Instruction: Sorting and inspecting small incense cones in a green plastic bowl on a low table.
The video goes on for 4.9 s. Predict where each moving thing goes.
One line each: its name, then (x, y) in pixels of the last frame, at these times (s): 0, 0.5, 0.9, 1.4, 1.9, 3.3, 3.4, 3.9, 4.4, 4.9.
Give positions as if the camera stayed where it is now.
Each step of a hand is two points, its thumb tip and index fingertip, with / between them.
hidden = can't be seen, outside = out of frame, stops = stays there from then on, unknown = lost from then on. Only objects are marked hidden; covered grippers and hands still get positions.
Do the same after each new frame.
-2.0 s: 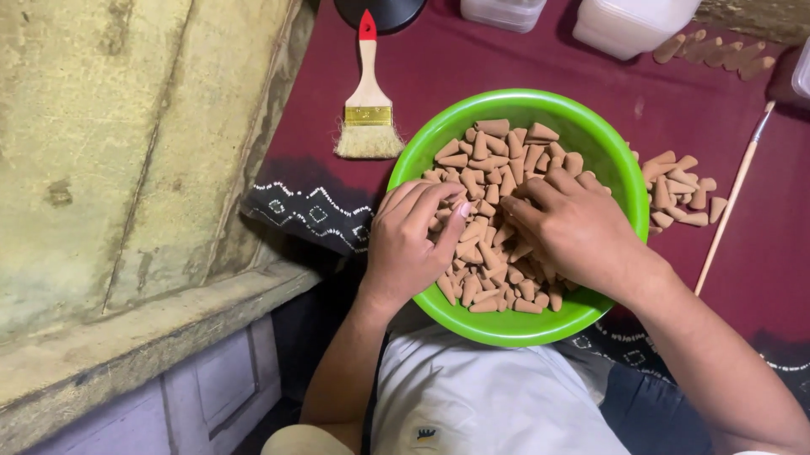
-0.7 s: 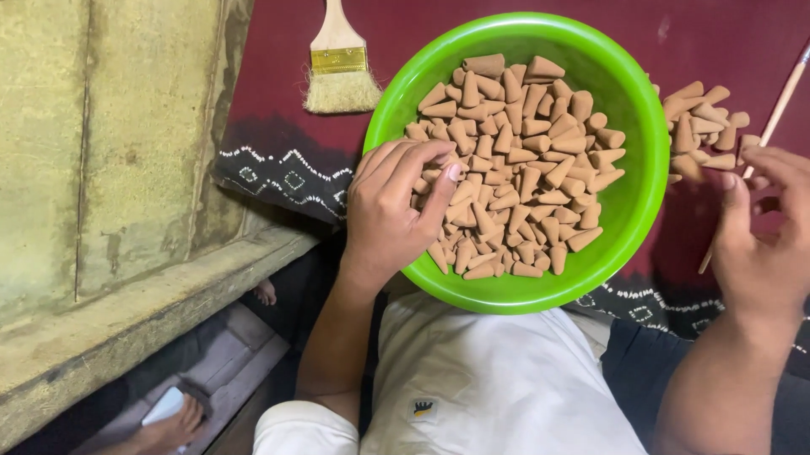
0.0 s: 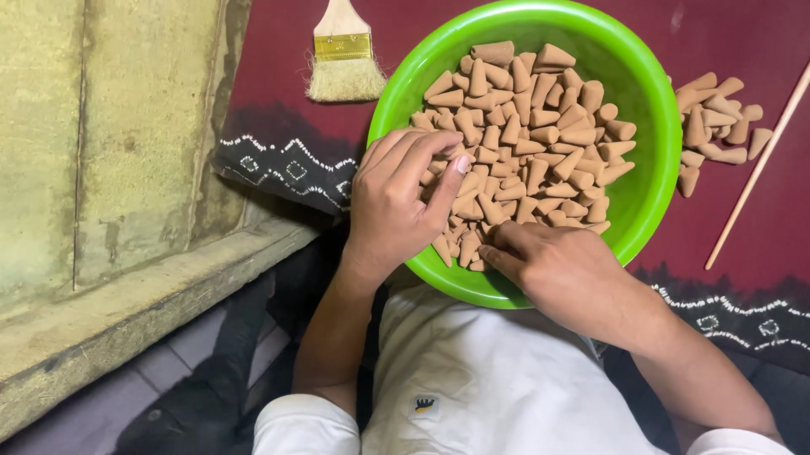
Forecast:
brown incense cone: hidden hidden (599, 218) (616, 225) (637, 229) hidden hidden hidden hidden hidden
left hand: (467, 158)/(460, 146) (467, 219)/(480, 211) (420, 261)/(451, 256) (456, 252)/(465, 258) (625, 227)/(630, 222) (488, 204)/(498, 181) (485, 201)/(491, 180) (378, 130)/(397, 109) (356, 129)/(375, 103) (358, 130)/(375, 106)
right hand: (509, 252)/(491, 253) (539, 258)/(500, 255) (623, 224)/(606, 201) (631, 235)/(643, 226) (644, 239)/(654, 230) (675, 172)/(691, 163) (645, 175)/(658, 157) (484, 228)/(463, 152) (464, 236)/(435, 199) (477, 132)/(464, 104)

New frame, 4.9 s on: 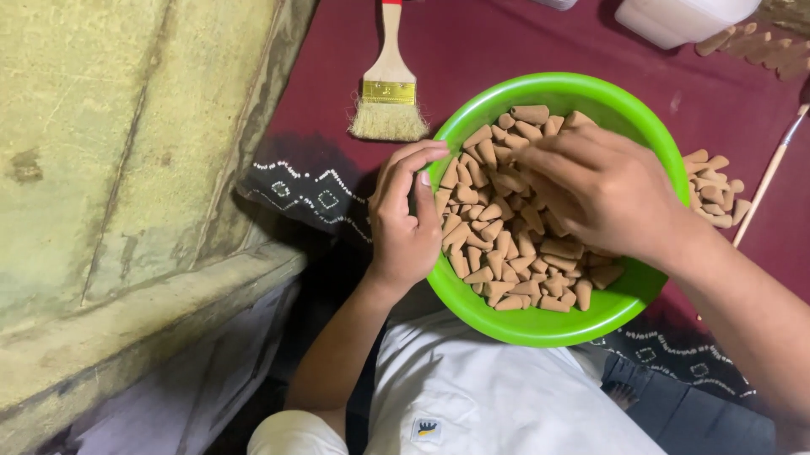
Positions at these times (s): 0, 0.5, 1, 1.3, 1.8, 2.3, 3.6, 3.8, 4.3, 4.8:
left hand: (421, 172)/(443, 153) (420, 171)/(440, 152) (422, 173)/(445, 158) (424, 173)/(450, 158) (426, 172)/(453, 160) (430, 175)/(453, 163) (470, 168)/(465, 166) (531, 195)/(538, 182) (574, 204)/(605, 197) (474, 158)/(492, 135)
right hand: (523, 183)/(515, 158) (529, 160)/(511, 136) (556, 176)/(537, 162) (494, 228)/(477, 213) (526, 267)/(505, 272) (569, 246)/(550, 232) (731, 186)/(737, 173) (749, 191)/(754, 177) (684, 259)/(698, 253) (741, 188)/(746, 182)

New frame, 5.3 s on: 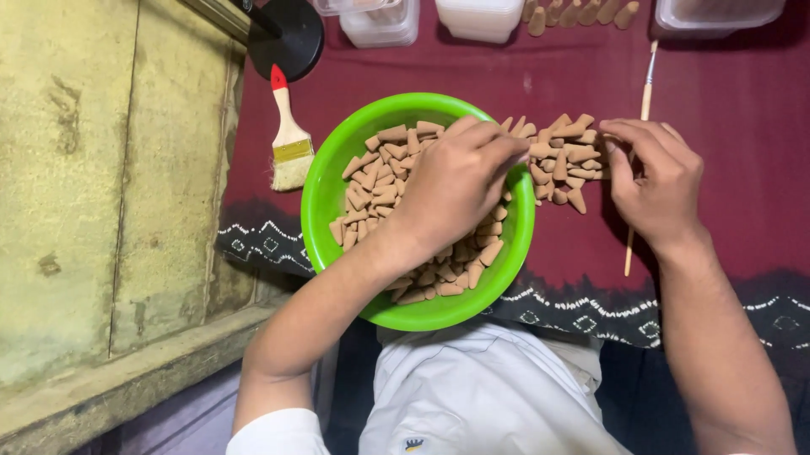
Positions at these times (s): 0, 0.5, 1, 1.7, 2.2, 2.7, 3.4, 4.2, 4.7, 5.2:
left hand: (523, 162)/(521, 147) (520, 131)/(557, 119) (365, 183)/(358, 153) (470, 254)/(441, 193) (415, 212)/(420, 185) (418, 194)/(429, 174) (540, 167)/(545, 157) (357, 169)/(358, 150) (282, 204)/(295, 181) (290, 205)/(305, 179)
right hand: (615, 137)/(604, 128) (627, 136)/(616, 125) (626, 134)/(612, 129) (620, 134)/(606, 132) (622, 134)/(610, 132) (628, 134)/(616, 131) (630, 134)/(616, 130) (622, 137)/(606, 133) (472, 201)/(465, 176) (396, 300)/(362, 257)

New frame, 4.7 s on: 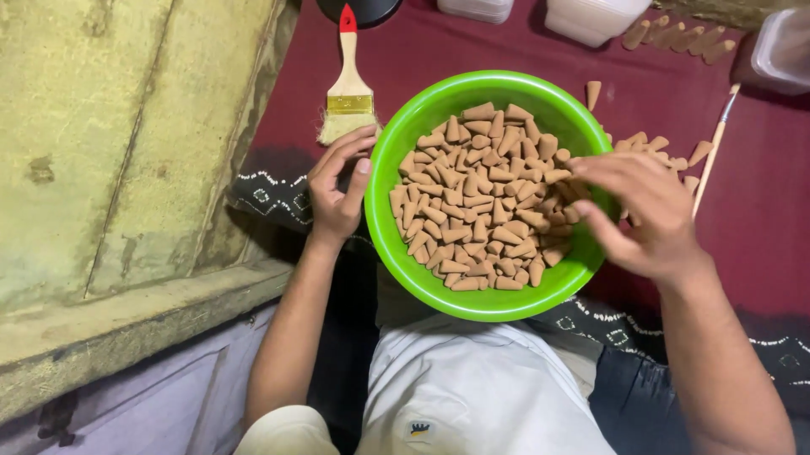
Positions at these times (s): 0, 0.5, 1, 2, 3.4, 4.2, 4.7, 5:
brown incense cone: hidden hidden hidden (484, 184) (524, 173) hidden hidden hidden
right hand: (574, 203)/(577, 175) (461, 289)/(429, 238) (522, 226)/(521, 201) (488, 193)/(481, 166) (550, 152)/(538, 157) (710, 120)/(707, 124) (627, 154)/(638, 141) (635, 152)/(641, 143)

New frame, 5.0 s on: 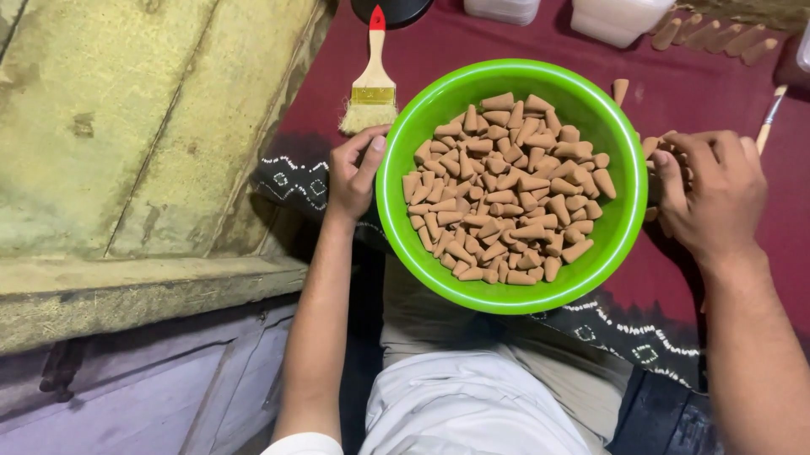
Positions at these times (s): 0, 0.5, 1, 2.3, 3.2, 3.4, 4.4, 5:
left hand: (381, 141)/(399, 130) (382, 141)/(398, 130) (505, 230)/(507, 183) (483, 179)/(494, 159) (555, 243)/(591, 208) (557, 233)/(568, 209) (551, 231)/(571, 198) (554, 235)/(554, 198)
right hand: (663, 149)/(669, 141) (681, 153)/(676, 142) (677, 154)/(674, 141) stops

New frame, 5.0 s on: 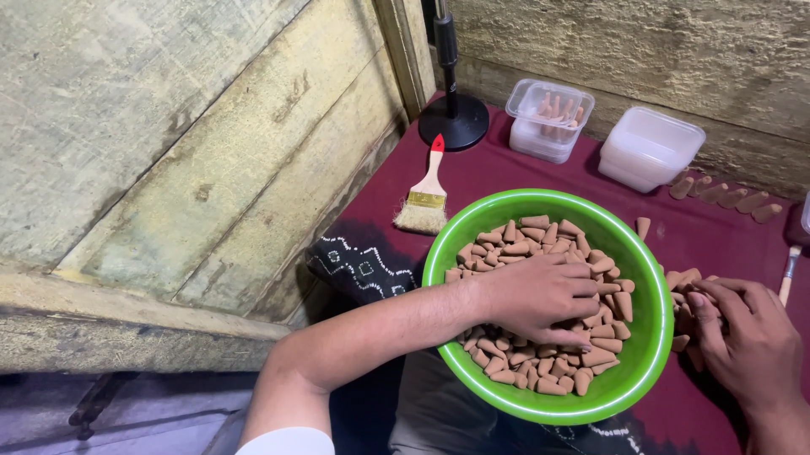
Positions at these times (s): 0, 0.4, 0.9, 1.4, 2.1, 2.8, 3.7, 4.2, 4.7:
left hand: (586, 348)/(586, 313) (587, 347)/(581, 317) (588, 342)/(581, 314) (592, 326)/(576, 304) (581, 302)/(586, 287) (575, 287)/(585, 284) (577, 384)/(630, 320) (584, 322)/(570, 311) (553, 263)/(577, 261)

